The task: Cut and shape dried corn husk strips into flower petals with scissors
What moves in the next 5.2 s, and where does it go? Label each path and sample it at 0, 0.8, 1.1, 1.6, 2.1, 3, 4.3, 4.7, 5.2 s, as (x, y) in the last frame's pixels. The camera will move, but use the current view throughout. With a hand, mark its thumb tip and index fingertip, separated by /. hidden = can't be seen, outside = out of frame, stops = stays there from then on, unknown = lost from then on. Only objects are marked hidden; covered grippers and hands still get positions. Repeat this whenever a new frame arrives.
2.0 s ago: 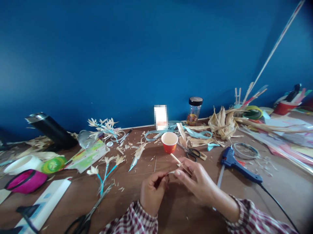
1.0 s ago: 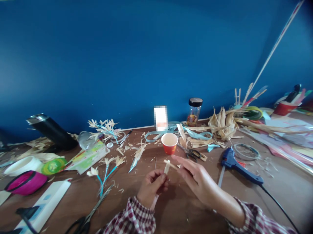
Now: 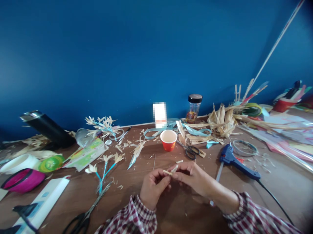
thin wooden stick: (171, 174) (190, 148) (174, 167) (169, 175) (186, 150) (168, 174) (181, 155) (181, 157) (181, 158)
short corn husk strip: (174, 170) (175, 177) (167, 163) (173, 172) (177, 180) (163, 170) (164, 167) (154, 149) (161, 150)
left hand: (172, 176)/(170, 178) (171, 179)/(168, 182) (167, 170)/(164, 172) (174, 177)/(171, 181) (172, 180)/(168, 184) (166, 170)/(163, 168) (160, 170)/(162, 170) (153, 152)/(153, 152) (160, 152)/(161, 152)
right hand: (172, 174)/(168, 176) (191, 149)/(187, 149) (176, 167)/(171, 160) (172, 174)/(171, 181) (186, 153)/(184, 155) (174, 177)/(167, 178) (186, 157)/(181, 154) (187, 159)/(179, 156) (186, 160)/(180, 157)

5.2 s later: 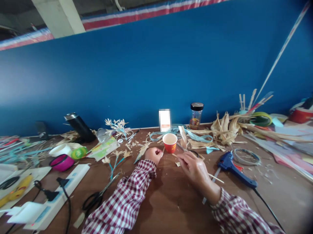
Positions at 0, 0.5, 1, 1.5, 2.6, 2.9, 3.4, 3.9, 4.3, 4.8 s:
thin wooden stick: (178, 157) (177, 157) (177, 157) (173, 161) (187, 147) (173, 162) (171, 168) (174, 161) (170, 169) (183, 152)
short corn husk strip: hidden hidden (147, 149) (170, 157) (173, 165) (169, 163) (174, 169) (171, 164) (173, 170) (176, 171)
left hand: (162, 152)/(162, 153) (143, 148)/(143, 149) (146, 148)/(145, 149) (172, 163)/(172, 166) (174, 172)/(174, 178) (170, 167)/(171, 170) (174, 172)/(173, 177) (172, 167)/(171, 173) (174, 172)/(174, 178) (175, 175)/(174, 180)
right hand: (181, 159)/(176, 157) (181, 160)/(176, 157) (180, 160)/(176, 157) (177, 163)/(173, 154) (189, 149)/(187, 149) (176, 164)/(173, 159) (175, 170)/(170, 173) (176, 162)/(173, 154) (173, 169)/(173, 178) (182, 154)/(180, 158)

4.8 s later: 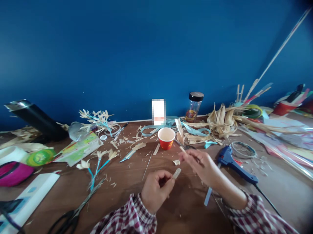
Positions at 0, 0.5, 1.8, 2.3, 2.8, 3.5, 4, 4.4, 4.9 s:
thin wooden stick: (184, 151) (179, 169) (175, 163) (171, 171) (171, 170) (195, 146) (184, 150) stops
short corn husk strip: (177, 174) (168, 168) (174, 170) (173, 167) (175, 168) (171, 165) (154, 147) stops
left hand: (176, 179)/(175, 185) (172, 171)/(170, 175) (176, 176)/(172, 182) (173, 172)/(171, 176) (175, 174)/(172, 181) (170, 171)/(168, 178) (154, 150)/(154, 155) (152, 150)/(152, 156) (146, 145)/(147, 147)
right hand: (184, 153)/(181, 158) (176, 176)/(175, 176) (181, 161)/(177, 164) (172, 172)/(170, 176) (174, 172)/(169, 169) (196, 145)/(192, 144) (190, 153)/(184, 151) (189, 154)/(183, 152) (188, 154)/(182, 152)

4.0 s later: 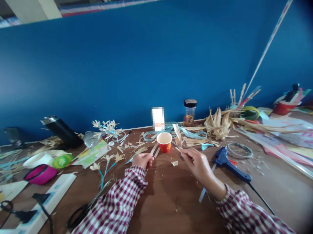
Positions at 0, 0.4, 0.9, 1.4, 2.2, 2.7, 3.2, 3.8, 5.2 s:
thin wooden stick: (179, 151) (179, 151) (178, 152) (178, 153) (175, 153) (169, 164) (168, 167) (175, 158) (179, 152)
short corn husk strip: hidden hidden hidden (142, 150) (158, 157) (168, 159) (172, 166) (173, 168) (170, 166)
left hand: (154, 153)/(154, 158) (153, 153)/(153, 158) (148, 149)/(148, 151) (140, 152)/(140, 151) (158, 160)/(158, 160) (169, 165)/(170, 167) (174, 171)/(173, 173) (175, 173)/(172, 178) (172, 170)/(170, 175)
right hand: (184, 154)/(179, 152) (183, 154)/(179, 153) (182, 155)/(178, 154) (182, 155)/(178, 154) (181, 158)/(174, 152) (175, 165)/(174, 168) (173, 168)/(169, 171) (181, 157)/(177, 159) (184, 153)/(181, 150)

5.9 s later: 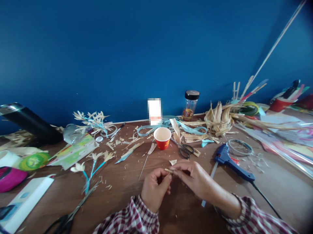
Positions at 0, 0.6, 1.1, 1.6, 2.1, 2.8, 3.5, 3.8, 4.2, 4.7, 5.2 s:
thin wooden stick: (171, 171) (182, 162) (179, 168) (171, 170) (170, 172) (179, 153) (169, 170) (168, 172) (171, 167) stops
short corn husk strip: (172, 169) (176, 177) (169, 169) (167, 165) (172, 169) (167, 164) (173, 168) (172, 169) (173, 173) (170, 163) (174, 175)
left hand: (175, 175)/(172, 179) (178, 182)/(175, 185) (175, 175)/(173, 175) (171, 170)/(169, 171) (174, 176)/(172, 180) (170, 169)/(167, 171) (174, 174)/(170, 168) (173, 174)/(172, 178) (176, 179)/(170, 188) (171, 171)/(168, 178) (177, 180)/(172, 189)
right hand: (174, 171)/(168, 173) (180, 165)/(179, 166) (178, 176)/(174, 168) (175, 170)/(170, 166) (173, 172)/(171, 179) (185, 156)/(177, 150) (174, 170)/(174, 178) (174, 173)/(172, 177) (177, 167)/(174, 173) (174, 171)/(169, 170) (175, 169)/(173, 176)

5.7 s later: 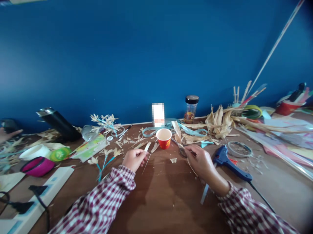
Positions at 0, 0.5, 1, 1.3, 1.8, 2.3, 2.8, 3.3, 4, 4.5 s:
short corn husk strip: (147, 148) (154, 145) (154, 148) stops
short corn husk strip: (140, 145) (140, 145) (140, 145) (140, 145) (139, 141) (138, 140) (138, 140) (138, 140) (140, 138) (166, 153)
left hand: (150, 152)/(150, 155) (155, 147)/(153, 148) (143, 138)/(143, 140) (137, 145)/(137, 146) (139, 145)/(138, 145) (137, 144)/(137, 142) (138, 142)/(138, 142) (139, 142)/(137, 140) (142, 140)/(141, 141) (167, 158)/(164, 155)

